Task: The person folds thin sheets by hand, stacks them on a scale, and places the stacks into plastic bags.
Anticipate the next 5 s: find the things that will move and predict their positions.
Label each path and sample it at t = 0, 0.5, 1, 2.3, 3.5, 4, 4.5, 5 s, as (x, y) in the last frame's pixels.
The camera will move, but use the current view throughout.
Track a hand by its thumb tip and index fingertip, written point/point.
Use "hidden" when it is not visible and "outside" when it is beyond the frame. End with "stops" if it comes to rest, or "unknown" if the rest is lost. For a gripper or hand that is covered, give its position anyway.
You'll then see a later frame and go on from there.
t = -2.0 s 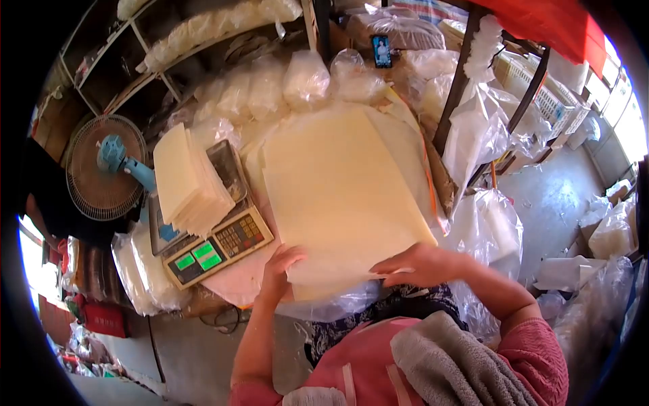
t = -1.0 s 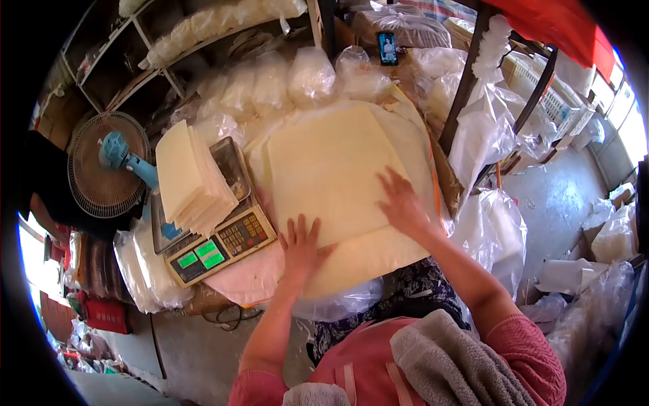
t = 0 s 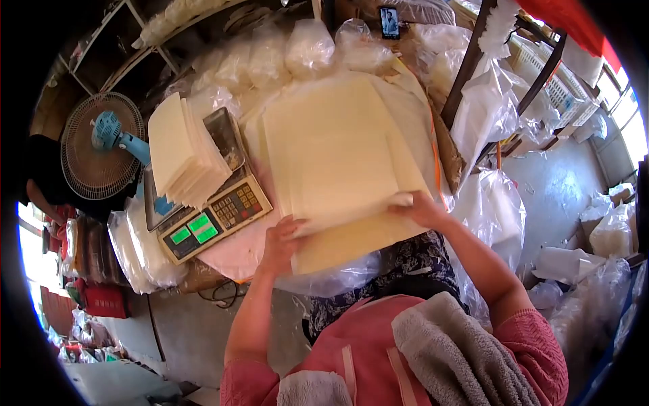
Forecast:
thin cream sheet: (337, 167) (335, 170) (341, 174) (341, 177) (335, 175) (169, 137) stops
left hand: (310, 234)/(309, 225) (333, 221)/(320, 187) (303, 178)/(286, 170) (331, 193)/(306, 178) (332, 216)/(323, 194) (157, 163)/(145, 151) (153, 164)/(135, 153) (292, 254)/(273, 233)
right hand: (390, 215)/(383, 200) (371, 196)/(375, 154) (387, 172)/(400, 173) unknown

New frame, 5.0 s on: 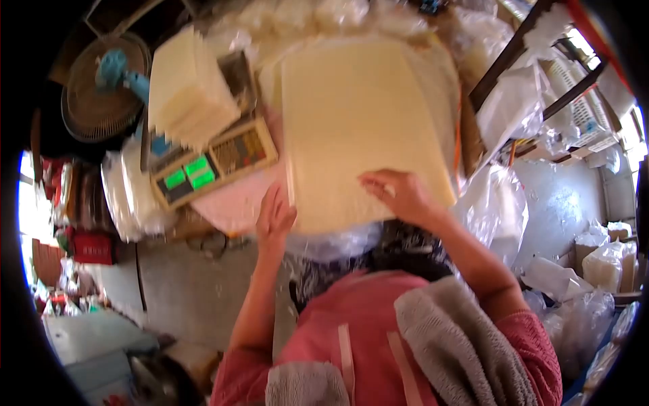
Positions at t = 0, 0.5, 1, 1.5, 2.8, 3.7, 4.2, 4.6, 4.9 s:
left hand: (293, 210)/(276, 184) (315, 227)/(289, 188) (356, 215)/(351, 185) (315, 169)/(292, 137) (335, 176)/(330, 145) (315, 196)/(317, 178) (340, 183)/(331, 147) (312, 141)/(297, 130) (343, 140)/(322, 117)
right hand: (368, 187)/(364, 176) (336, 223)/(337, 216) (388, 185)/(369, 168) (397, 209)/(377, 188) (398, 154)/(399, 131) (405, 171)/(408, 167) (385, 173)/(386, 127) (410, 140)/(420, 149) (394, 122)/(400, 96)

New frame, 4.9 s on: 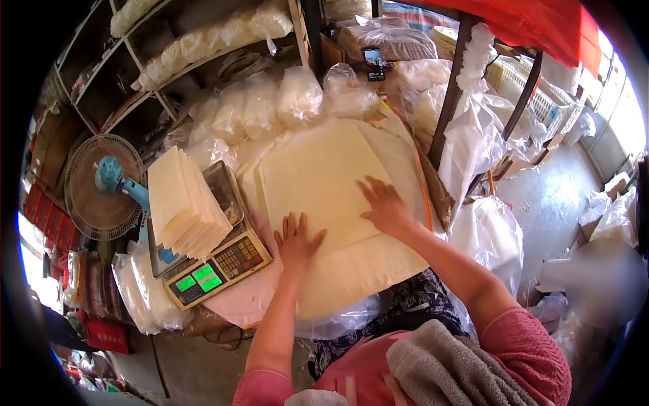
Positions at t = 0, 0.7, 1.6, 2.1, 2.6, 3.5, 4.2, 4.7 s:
thin cream sheet: (335, 218) (274, 212) (182, 187) (177, 180) (168, 182) stops
thin cream sheet: hidden (339, 212) (339, 212) (333, 228) (323, 217) (339, 218) (333, 214) (332, 212)
left hand: (323, 234)/(301, 216) (278, 252)/(245, 220) (190, 178)/(179, 171) (192, 180)/(181, 174) (294, 291)/(294, 281) (306, 286)/(307, 273) (323, 263)/(306, 240) (293, 275)/(294, 254)
right hand: (360, 209)/(360, 184) (350, 269)/(344, 246) (350, 269)/(342, 248) (341, 280)/(334, 266) (330, 260)/(328, 249) (386, 291)/(372, 283) (392, 223)/(400, 206) (374, 242)/(367, 221)

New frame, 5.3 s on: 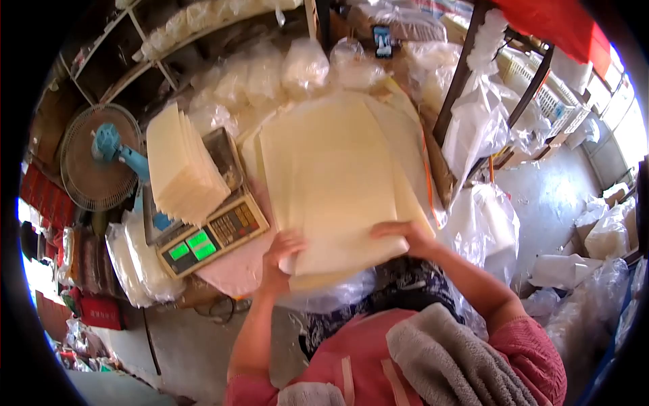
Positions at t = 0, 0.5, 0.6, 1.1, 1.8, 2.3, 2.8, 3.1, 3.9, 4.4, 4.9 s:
thin cream sheet: (335, 208) (331, 198) (334, 199) (337, 189) (354, 199) (152, 135) (177, 146) (166, 145) stops
thin cream sheet: hidden hidden hidden hidden hidden (317, 200) (317, 200) (320, 206) (332, 175) (339, 211) (335, 187)
left hand: (299, 248)/(287, 225) (331, 243)/(319, 214) (322, 242)/(318, 216) (321, 198)/(302, 179) (336, 228)/(320, 210) (145, 159)/(133, 147) (179, 175)/(177, 166) (190, 201)/(180, 180) (331, 261)/(319, 236) (297, 263)/(301, 247) (288, 226)/(278, 217)
right hand: (389, 249)/(377, 237) (373, 215)/(372, 174) (376, 231)/(366, 192) (379, 182)/(392, 185) (364, 215)/(369, 201) (329, 224)/(328, 205) (334, 265)/(326, 257) (327, 276)/(324, 270) (384, 217)/(360, 201) (435, 215)/(403, 213) (407, 203)/(408, 196)

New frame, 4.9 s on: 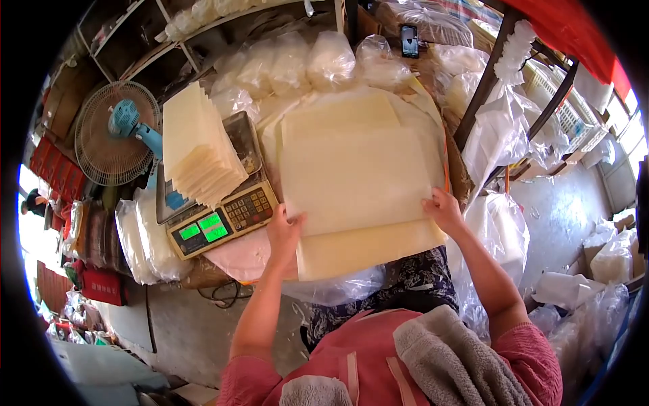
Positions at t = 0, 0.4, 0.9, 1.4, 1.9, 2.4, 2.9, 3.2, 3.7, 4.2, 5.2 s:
thin cream sheet: (186, 124) (186, 124) (186, 124) (186, 124) (186, 124) (186, 124) (186, 124) (186, 124) (185, 124) (195, 138) hidden
thin cream sheet: (355, 181) (355, 182) (359, 184) (351, 193) (351, 194) (357, 205) (357, 191) (349, 200) (350, 220) (351, 223) (280, 142)
stack of folded cream sheets: (201, 148) (201, 148) (201, 148) (201, 148) (201, 148) (201, 148) (201, 148) (201, 148) (200, 150) (216, 164) (264, 156)
left hand: (303, 216)/(294, 206) (345, 237)/(337, 208) (311, 234)/(312, 220) (302, 221)/(274, 200) (335, 223)/(320, 194) (316, 231)/(309, 211) (342, 203)/(323, 180) (336, 204)/(318, 180) (197, 211)/(201, 209) (209, 224)/(218, 207) (274, 232)/(256, 197)
right hand: (424, 205)/(426, 197) (422, 199)/(430, 175) (382, 214)/(380, 192) (394, 233)/(379, 221) (393, 208)/(402, 192) (403, 221)/(400, 195) (378, 191)/(378, 162) (377, 197)/(377, 176) (380, 232)/(392, 205) (373, 234)/(381, 204) (304, 155)/(311, 115)

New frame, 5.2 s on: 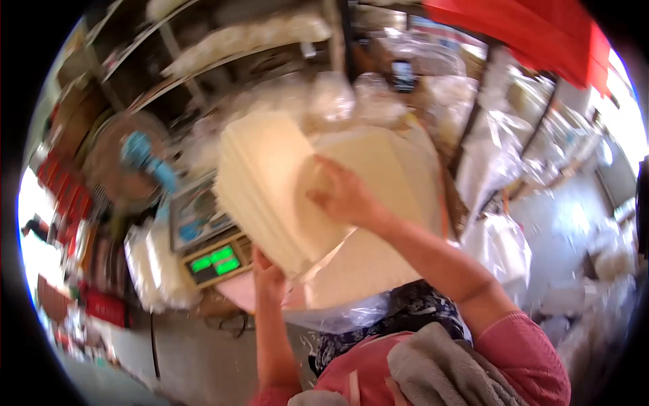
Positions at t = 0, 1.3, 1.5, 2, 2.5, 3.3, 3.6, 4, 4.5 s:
stack of folded cream sheets: (274, 195) (340, 183) (349, 192) (361, 189) (368, 184) (371, 191) stops
clear plastic bag: hidden hidden hidden hidden hidden (490, 177) (454, 215) (420, 262) (392, 272)
left hand: (284, 263)/(267, 232) (304, 193)/(318, 189) (312, 202)/(321, 192) (337, 217)/(345, 213) (375, 222)/(373, 206) (396, 245)/(400, 218) (435, 260)/(426, 238) (396, 260)/(394, 250) (383, 279)/(374, 275)
right hand: (310, 194)/(315, 158) (376, 171)/(363, 185) (398, 184)/(383, 168) (350, 204)/(351, 183) (393, 228)/(382, 217) (482, 195)/(485, 195) (433, 262)/(432, 256) (467, 256)/(470, 242) (413, 280)/(415, 277)

